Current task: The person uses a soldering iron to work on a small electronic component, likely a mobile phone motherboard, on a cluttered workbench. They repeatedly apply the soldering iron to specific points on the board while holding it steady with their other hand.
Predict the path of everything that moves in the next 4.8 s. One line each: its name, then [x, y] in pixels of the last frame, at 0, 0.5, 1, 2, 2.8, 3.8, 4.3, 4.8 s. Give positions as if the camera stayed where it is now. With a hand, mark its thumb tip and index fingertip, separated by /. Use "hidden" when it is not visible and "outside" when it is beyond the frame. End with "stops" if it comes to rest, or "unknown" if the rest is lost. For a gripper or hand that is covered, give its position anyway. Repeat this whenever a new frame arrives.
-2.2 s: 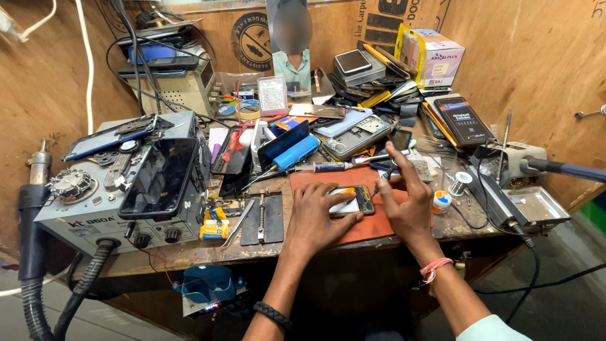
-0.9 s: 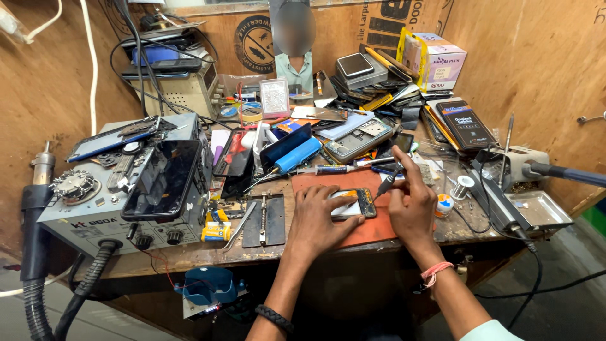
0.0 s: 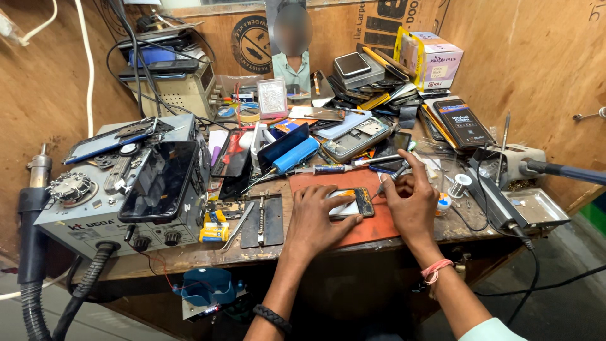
right hand: [384, 176]/[401, 150] [385, 177]/[400, 152] [386, 178]/[402, 153] [385, 178]/[401, 154] [385, 178]/[403, 153] [384, 179]/[401, 153] [389, 179]/[402, 163] [384, 179]/[400, 162]

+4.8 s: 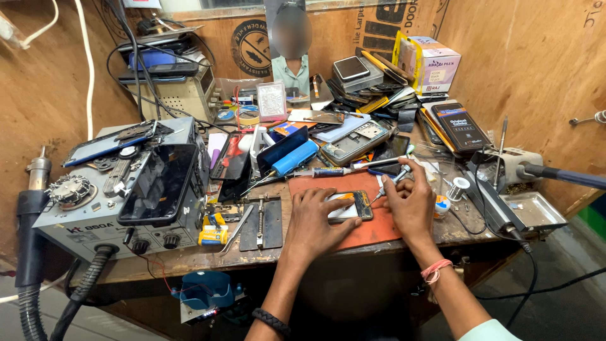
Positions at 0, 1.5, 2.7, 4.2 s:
precision screwdriver: [394, 181] [398, 178] [405, 175] [406, 177]
opened phone with orange flex cable: [339, 207] [326, 207] stops
left hand: [357, 222]/[348, 202] [364, 203]/[365, 200] [370, 205]/[364, 199] [365, 193]/[360, 194]
right hand: [384, 180]/[400, 162] [391, 173]/[409, 157] [398, 171]/[419, 156] [399, 171]/[420, 156]

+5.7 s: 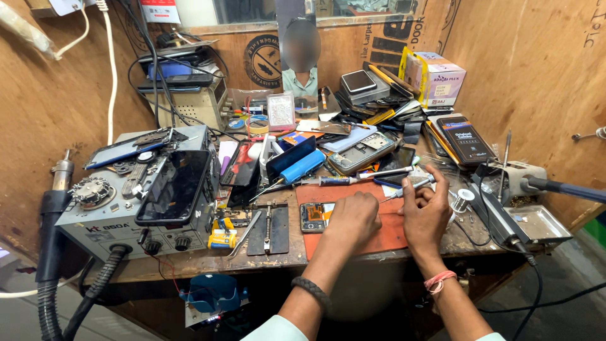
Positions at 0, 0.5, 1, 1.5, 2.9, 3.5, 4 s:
precision screwdriver: [412, 186] [412, 187] [411, 187] [403, 185] [395, 189] stops
opened phone with orange flex cable: [331, 216] [331, 216] [331, 216] [347, 216] stops
left hand: [372, 211]/[366, 209] [373, 209]/[367, 208] [371, 211]/[365, 210] [346, 203]/[347, 197] [363, 232]/[355, 211] stops
right hand: [403, 182]/[426, 167] [404, 181]/[425, 166] [405, 181]/[426, 167] [392, 185]/[411, 162] [388, 187]/[402, 162] [392, 186]/[407, 164] [391, 186]/[406, 167]

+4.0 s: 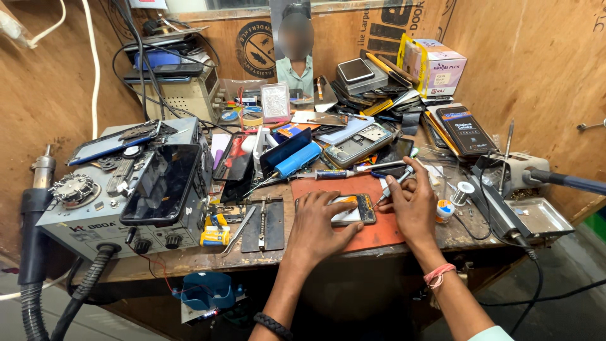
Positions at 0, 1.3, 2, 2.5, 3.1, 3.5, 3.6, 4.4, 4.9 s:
left hand: [358, 227]/[350, 206] [358, 227]/[351, 206] [358, 227]/[351, 205] [359, 227]/[351, 206] [359, 227]/[351, 206] [359, 227]/[351, 206] [359, 227]/[351, 206] [359, 227]/[351, 207] [366, 217]/[360, 208]

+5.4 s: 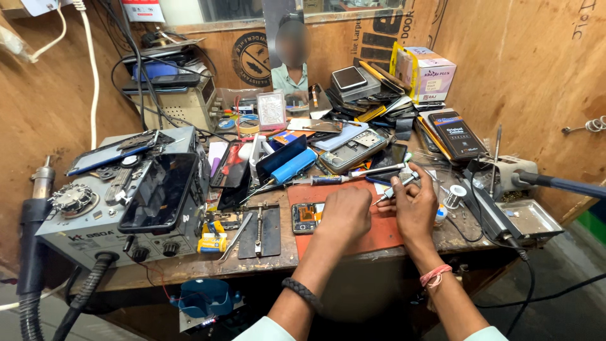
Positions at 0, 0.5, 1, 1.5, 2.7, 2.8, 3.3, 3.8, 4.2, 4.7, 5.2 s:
precision screwdriver: [398, 187] [398, 185] [399, 185] [398, 185] [397, 182] [396, 184] [397, 180] [401, 178] [389, 180] [376, 187] [354, 189]
opened phone with orange flex cable: [326, 216] [326, 216] [326, 216] [333, 215] [335, 214] [335, 214] [338, 214] [343, 214] [357, 211] [352, 214] [349, 213]
left hand: [364, 210]/[360, 206] [368, 209]/[359, 209] [372, 217]/[362, 207] [359, 211]/[358, 208] [319, 184]/[308, 184] [316, 186]/[309, 183] [344, 232]/[332, 193] [347, 230]/[343, 187] [366, 227]/[358, 181] [347, 232]/[321, 190] [328, 235]/[322, 188]
right hand: [394, 180]/[408, 164] [393, 179]/[408, 162] [393, 179]/[408, 163] [394, 179]/[409, 163] [391, 178]/[408, 158] [388, 180]/[404, 158] [388, 187]/[407, 154] [390, 182]/[417, 153] [379, 187]/[401, 152] [365, 194]/[385, 155] [346, 198]/[363, 158]

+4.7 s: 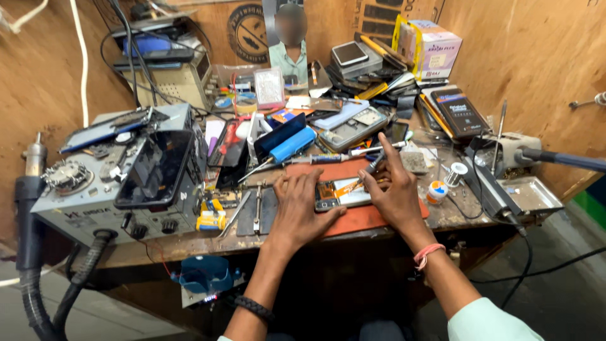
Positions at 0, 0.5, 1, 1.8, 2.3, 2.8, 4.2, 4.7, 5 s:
precision screwdriver: [373, 166] [351, 167] [350, 173] [345, 177] [342, 182] [339, 178] [344, 179] stops
left hand: [343, 211]/[318, 169] [324, 214]/[318, 167] [326, 214]/[328, 193] [326, 213]/[328, 192] [327, 214]/[324, 189] [327, 213]/[328, 194] stops
right hand: [362, 173]/[383, 133] [343, 176]/[360, 135] [340, 180]/[355, 149] [332, 184]/[346, 152] [326, 191]/[338, 158] [332, 187]/[334, 157] [347, 190]/[346, 148] stops

